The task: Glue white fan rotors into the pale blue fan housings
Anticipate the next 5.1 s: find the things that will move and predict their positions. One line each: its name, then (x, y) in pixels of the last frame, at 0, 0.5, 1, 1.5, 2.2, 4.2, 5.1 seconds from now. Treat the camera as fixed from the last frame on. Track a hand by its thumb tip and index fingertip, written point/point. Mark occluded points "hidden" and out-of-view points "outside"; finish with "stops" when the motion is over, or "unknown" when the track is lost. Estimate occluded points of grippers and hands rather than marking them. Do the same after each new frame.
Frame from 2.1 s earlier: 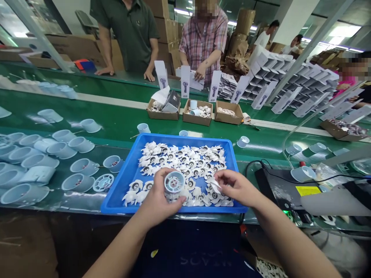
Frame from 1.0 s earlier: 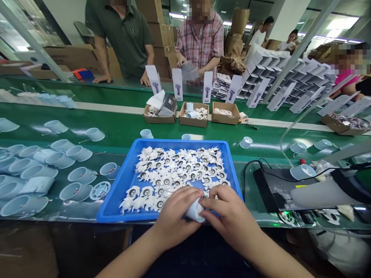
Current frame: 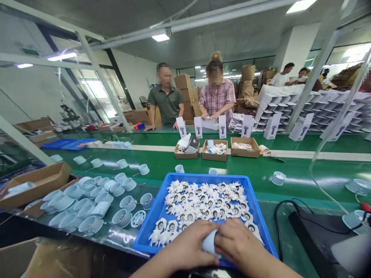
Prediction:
pale blue fan housing: (212, 242) (214, 224) (217, 227) (209, 227) (234, 233) hidden hidden
pale blue fan housing: hidden hidden hidden hidden hidden (244, 233) (227, 236)
left hand: (218, 260)/(222, 238) (217, 236)/(224, 215) (213, 232)/(224, 215) (221, 247)/(217, 212) (234, 250)/(233, 215) (227, 253)/(226, 213) (231, 250)/(226, 219)
right hand: (215, 245)/(216, 248) (215, 227)/(218, 230) (217, 221)/(212, 229) (235, 231)/(229, 223) (235, 239)/(234, 226) (253, 230)/(237, 222) unknown

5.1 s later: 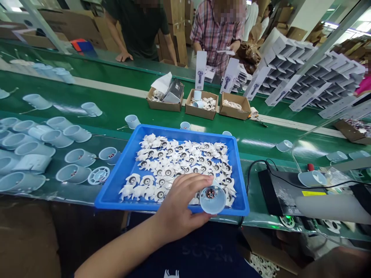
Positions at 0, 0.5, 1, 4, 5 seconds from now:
pale blue fan housing: (212, 199) (209, 199) (216, 206) (168, 154) (168, 154)
pale blue fan housing: hidden hidden hidden (157, 179) (223, 230)
white glue bottle with green cap: (342, 207) (342, 207) (342, 207) (333, 220) (315, 178)
left hand: (213, 210)/(214, 184) (213, 214)/(209, 186) (215, 211)/(221, 196) (159, 186)/(158, 167) (237, 249)/(233, 222)

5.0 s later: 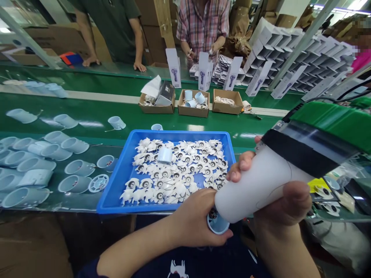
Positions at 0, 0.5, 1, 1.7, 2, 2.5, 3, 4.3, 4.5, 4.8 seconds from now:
pale blue fan housing: (217, 222) (170, 182) (167, 182) (171, 180) (172, 181) (169, 181) (152, 181) (181, 207) (182, 205) (189, 203)
white fan rotor: hidden hidden hidden hidden hidden hidden hidden (198, 191) (199, 193) (193, 202)
white glue bottle with green cap: (284, 164) hidden hidden (321, 197) stops
left hand: (231, 238)/(227, 214) (186, 191)/(179, 172) (185, 191)/(178, 172) (179, 185)/(176, 171) (180, 186)/(177, 171) (178, 186)/(175, 171) (166, 185)/(156, 167) (189, 216)/(186, 192) (190, 213)/(188, 191) (194, 203)/(196, 189)

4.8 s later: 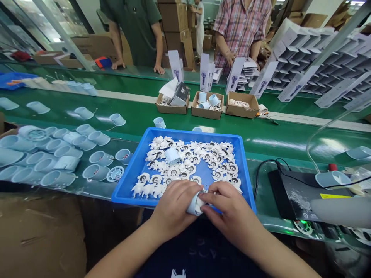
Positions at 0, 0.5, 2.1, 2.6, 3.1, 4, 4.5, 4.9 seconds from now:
pale blue fan housing: hidden hidden hidden (171, 154) (213, 218) (222, 239) (169, 180) (169, 180)
white glue bottle with green cap: (346, 211) (346, 211) hidden hidden (334, 214) (345, 203) stops
left hand: (201, 205)/(203, 191) (208, 209)/(210, 192) (219, 131)/(215, 124) (179, 170)/(177, 133) (225, 245)/(228, 209) (228, 266)/(233, 220) (180, 180)/(175, 169) (180, 182)/(175, 170)

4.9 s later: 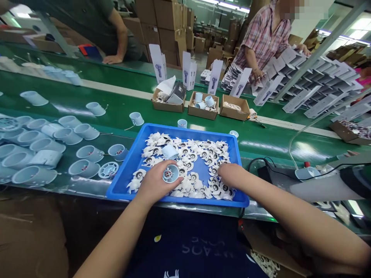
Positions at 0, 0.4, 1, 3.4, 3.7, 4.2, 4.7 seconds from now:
pale blue fan housing: (170, 175) (166, 175) (196, 201) hidden hidden hidden hidden
pale blue fan housing: hidden hidden hidden (230, 201) (236, 220) (222, 207) (157, 176)
white glue bottle with green cap: (333, 185) (333, 185) (333, 185) outside outside (353, 177) (333, 204)
left hand: (181, 176)/(176, 165) (178, 180)/(168, 164) (202, 211)/(204, 190) (225, 216)/(239, 190) (247, 236)/(243, 213) (227, 226)/(230, 196) (170, 174)/(162, 164)
right hand: (221, 179)/(222, 176) (216, 177)/(216, 171) (219, 194)/(210, 188) outside/(324, 158) (359, 201)/(291, 174) (356, 191)/(313, 157) (200, 193)/(193, 190)

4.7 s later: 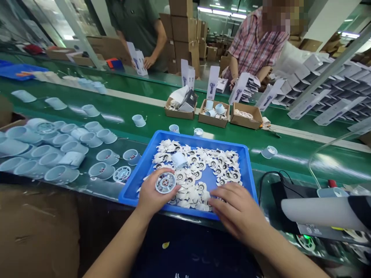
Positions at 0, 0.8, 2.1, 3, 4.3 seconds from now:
pale blue fan housing: (166, 184) (192, 200) (197, 203) (176, 187) (179, 188)
white fan rotor: hidden (212, 194) (232, 217) (272, 197) (251, 195)
left hand: (178, 183)/(171, 171) (193, 210)/(196, 186) (201, 211)/(203, 187) (184, 191)/(179, 174) (186, 194)/(183, 175)
right hand: (208, 206)/(201, 202) (217, 194)/(210, 191) (247, 227)/(243, 211) (275, 204)/(274, 195) (257, 190)/(237, 191)

